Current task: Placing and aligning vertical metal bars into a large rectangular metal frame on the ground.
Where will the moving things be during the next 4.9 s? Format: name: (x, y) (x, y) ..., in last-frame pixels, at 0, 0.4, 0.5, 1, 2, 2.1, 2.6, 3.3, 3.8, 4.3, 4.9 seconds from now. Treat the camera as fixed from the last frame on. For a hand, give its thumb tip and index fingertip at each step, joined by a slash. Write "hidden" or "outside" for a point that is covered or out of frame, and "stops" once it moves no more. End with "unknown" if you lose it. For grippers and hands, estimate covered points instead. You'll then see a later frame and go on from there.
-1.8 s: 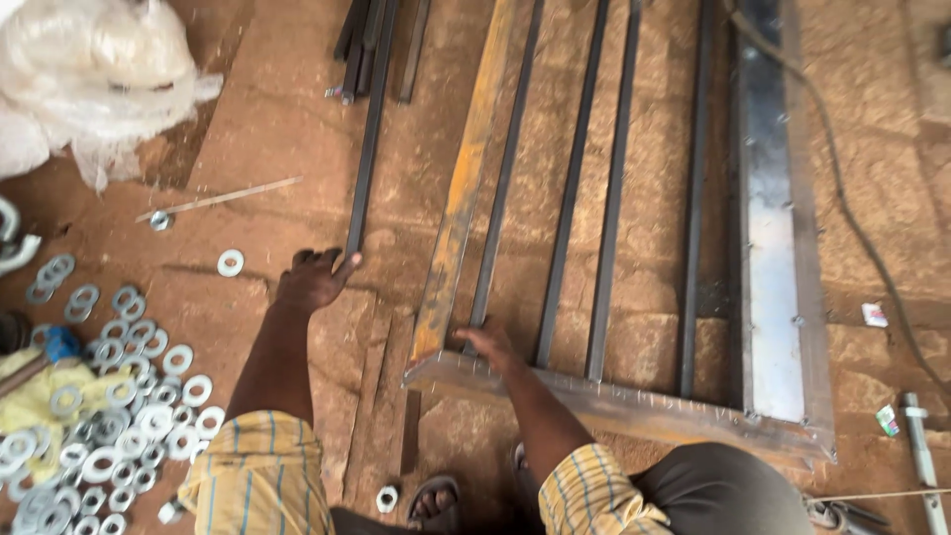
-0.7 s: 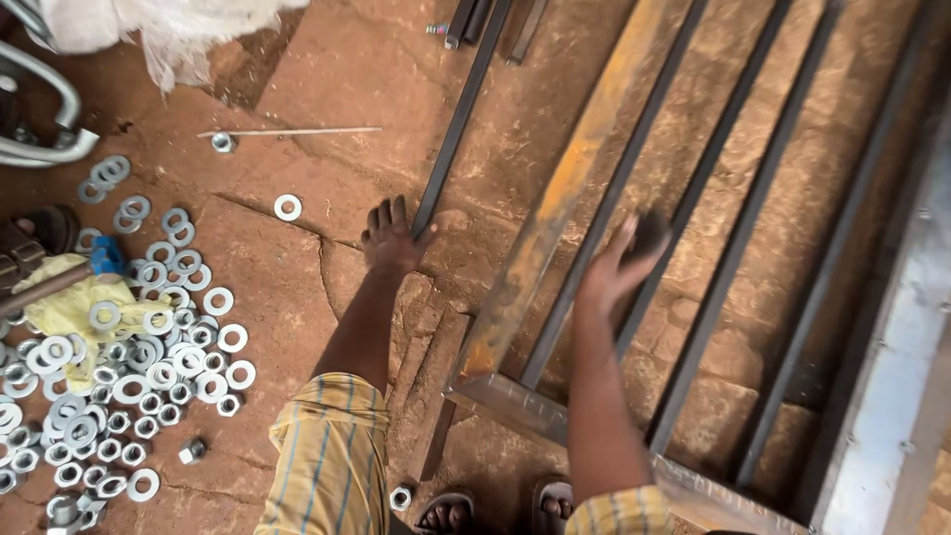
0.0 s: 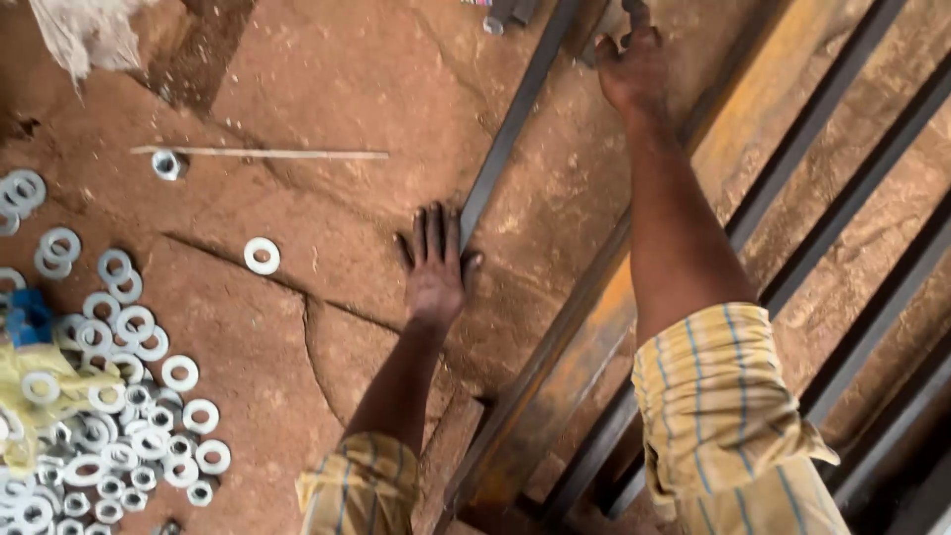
dark square metal bar: (597, 30) outside outside outside (937, 328) outside (921, 481) (705, 502) (707, 464) (806, 483) (791, 434)
left hand: (479, 257)/(448, 213) (480, 252)/(452, 208) (480, 253)/(449, 208) (474, 255)/(443, 210) outside outside outside outside outside outside outside
right hand: (605, 42)/(626, 10) (598, 36)/(611, 19) (631, 27)/(648, 4) (945, 56)/(941, 50) (669, 407)/(680, 391) (666, 429)/(674, 414) (657, 454)/(644, 460) (635, 443)/(620, 442) (602, 457)/(603, 438) (620, 466)/(618, 456) (616, 438)/(615, 434)

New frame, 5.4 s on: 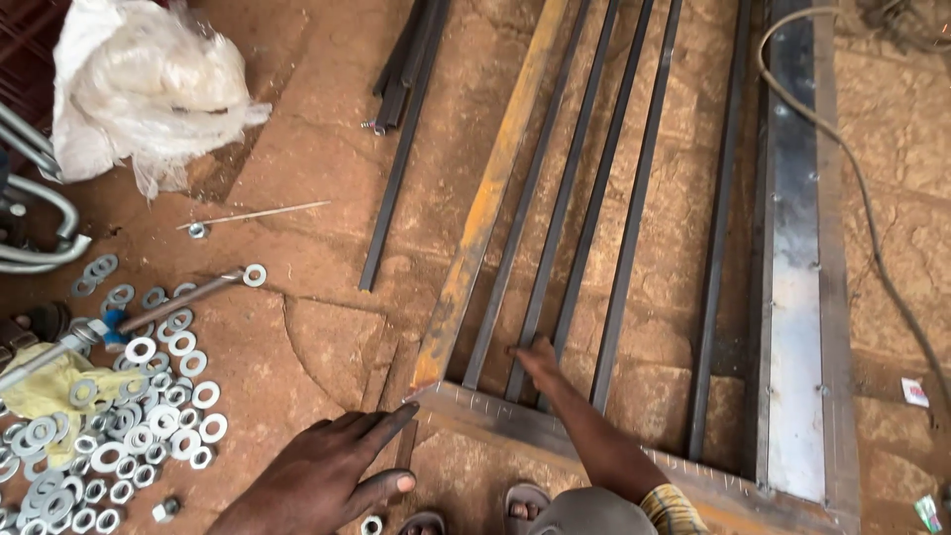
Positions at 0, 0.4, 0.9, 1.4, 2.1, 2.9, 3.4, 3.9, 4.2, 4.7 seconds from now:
dark square metal bar: (565, 186) (568, 174) (555, 206) (564, 184) stops
dark square metal bar: (406, 141) (406, 141) (406, 141) (397, 173) (451, 151) (501, 168) (519, 162) (608, 170) (616, 175) (617, 161)
left hand: (409, 479)/(410, 400) (407, 469)/(406, 391) (395, 419)/(392, 370) (390, 281)/(363, 267) (457, 279)/(452, 293) (530, 393)/(511, 400) (521, 411)/(483, 371) (566, 394)/(544, 364) (569, 394)/(545, 359) (572, 401)/(541, 366)
right hand: (508, 348)/(527, 344) (509, 345)/(547, 317) (514, 362)/(551, 329) (516, 365)/(554, 333) (506, 315)/(512, 306) (483, 207)/(497, 210) (504, 225)/(501, 233) (574, 219)/(573, 231) (578, 247)/(577, 251) (563, 291)/(598, 277)

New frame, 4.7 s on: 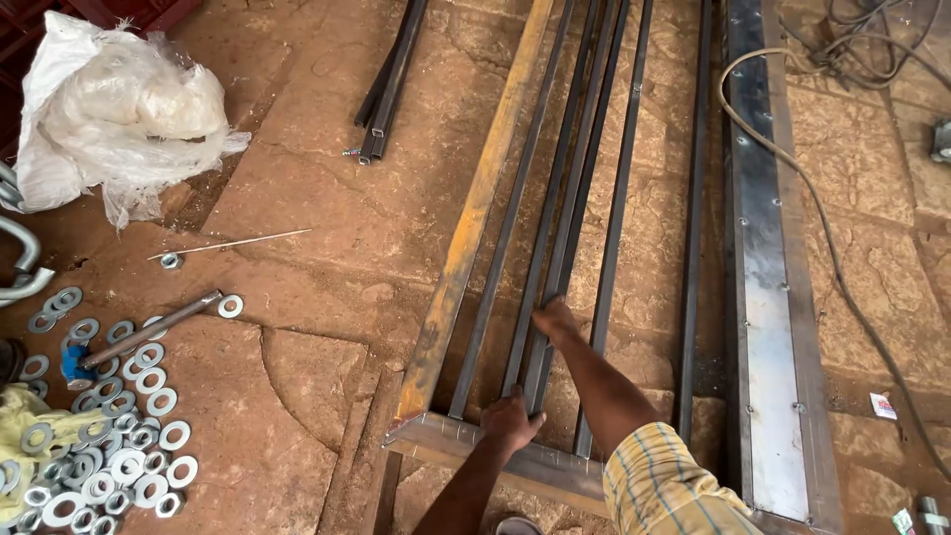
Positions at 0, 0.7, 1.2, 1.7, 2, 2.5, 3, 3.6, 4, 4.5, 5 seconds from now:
dark square metal bar: (553, 186) (553, 186) (553, 186) (553, 186) (530, 199) (527, 201) (524, 199) (540, 205) (539, 204) (533, 210) (525, 209)
dark square metal bar: (572, 186) (569, 181) (563, 206) (553, 207) (550, 207) (547, 207) (547, 204) (552, 213) stops
left hand: (544, 417)/(513, 385) (537, 427)/(513, 383) (536, 426)/(512, 384) (528, 408)/(506, 379) (504, 389)/(484, 381) (489, 394)/(484, 385) (483, 388)/(474, 380) (508, 398)/(484, 380) (507, 394)/(478, 373) (506, 394)/(479, 373) (490, 412)/(470, 374)
right hand: (532, 310)/(564, 296) (560, 291)/(571, 300) (553, 327)/(564, 322) (550, 295)/(573, 296) (533, 277)/(566, 273) (516, 264)/(540, 257) (515, 265)/(530, 265) (504, 285)/(532, 274) (504, 289)/(530, 270) (501, 287)/(526, 275) (506, 286)/(525, 289)

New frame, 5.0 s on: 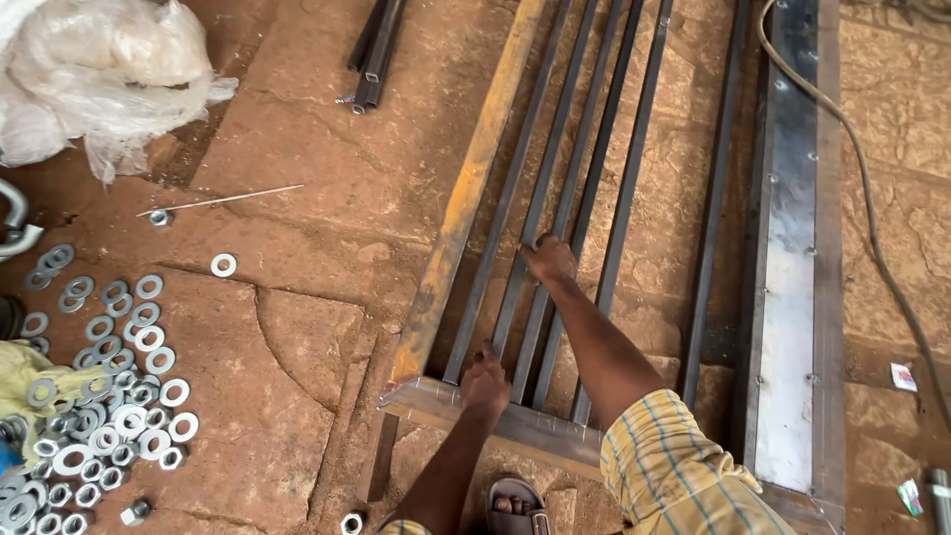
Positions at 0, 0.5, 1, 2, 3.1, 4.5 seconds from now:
dark square metal bar: (545, 166) (534, 171) (531, 171) (526, 184) stops
dark square metal bar: (571, 175) (564, 179) (562, 181) (564, 184) (559, 193) hidden
left hand: (499, 378)/(480, 338) (489, 356)/(479, 344) (490, 361)/(478, 341) (528, 384)/(510, 357) (535, 381)/(507, 344) (373, 288)/(333, 267)
right hand: (520, 249)/(540, 253) (523, 258)/(562, 231) (528, 271)/(568, 241) (533, 273)/(565, 239) (525, 271)/(567, 242) (411, 141)/(430, 129)

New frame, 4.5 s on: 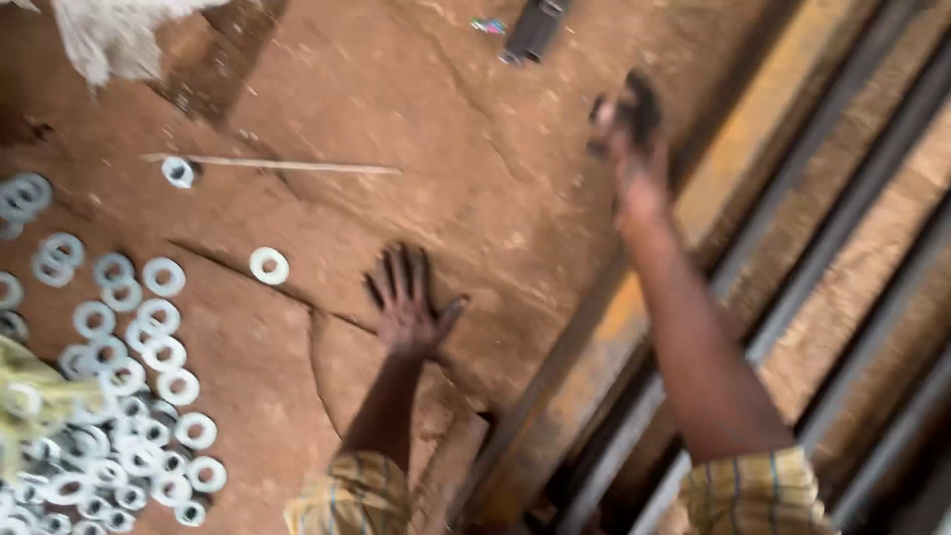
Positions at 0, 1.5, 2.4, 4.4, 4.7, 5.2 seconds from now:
dark square metal bar: hidden (876, 137) (840, 484) hidden outside outside
dark square metal bar: hidden (784, 77) (688, 170) (620, 228) (661, 253) (660, 283)
left hand: (466, 293)/(414, 244) (441, 255)/(399, 207) (588, 397)/(570, 370) (526, 526)/(500, 485) outside/(506, 495) outside/(511, 523)
right hand: (604, 112)/(631, 75) (700, 229)/(707, 219) (585, 428)/(578, 408) unknown

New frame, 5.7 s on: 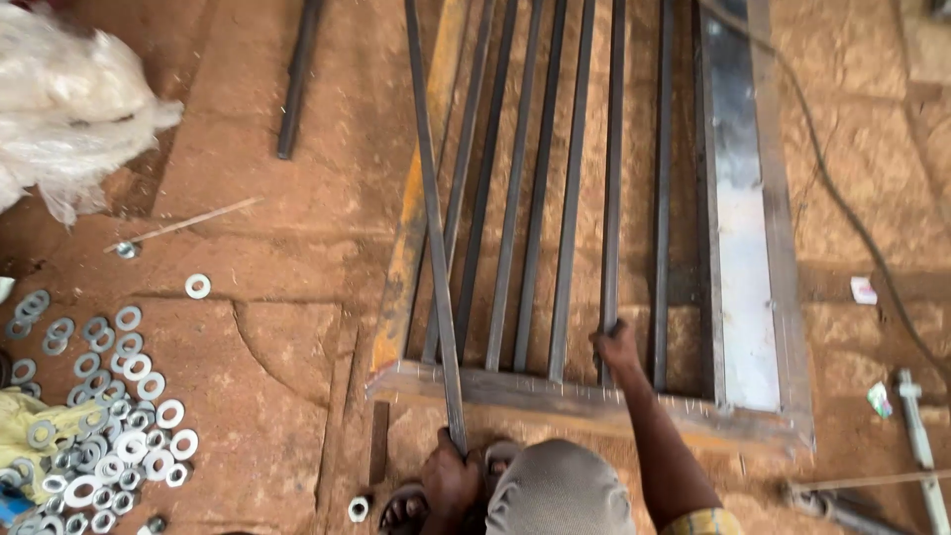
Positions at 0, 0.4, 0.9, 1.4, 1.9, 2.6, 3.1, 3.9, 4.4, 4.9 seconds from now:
dark square metal bar: (614, 175) (612, 295) (601, 273) (592, 225) (612, 167) stops
dark square metal bar: (431, 208) (431, 292) (438, 281) (432, 244) (445, 217) (477, 196) (486, 180) (650, 142) (648, 157) (636, 163)
left hand: (473, 446)/(443, 428) (468, 463)/(449, 447) (472, 453)/(447, 434) (469, 454)/(443, 439) (463, 460)/(432, 434) (466, 448)/(442, 421) (470, 452)/(443, 417) (442, 306)/(413, 294) (321, 347)/(294, 334) (306, 352)/(278, 334)
right hand: (592, 331)/(599, 325) (587, 331)/(598, 335) (575, 330)/(595, 331) (565, 335)/(586, 332) (555, 282)/(562, 281) (457, 310)/(486, 295) (460, 317)/(489, 293) (646, 259)/(626, 286) (642, 292)/(624, 320) (630, 293)/(622, 313)

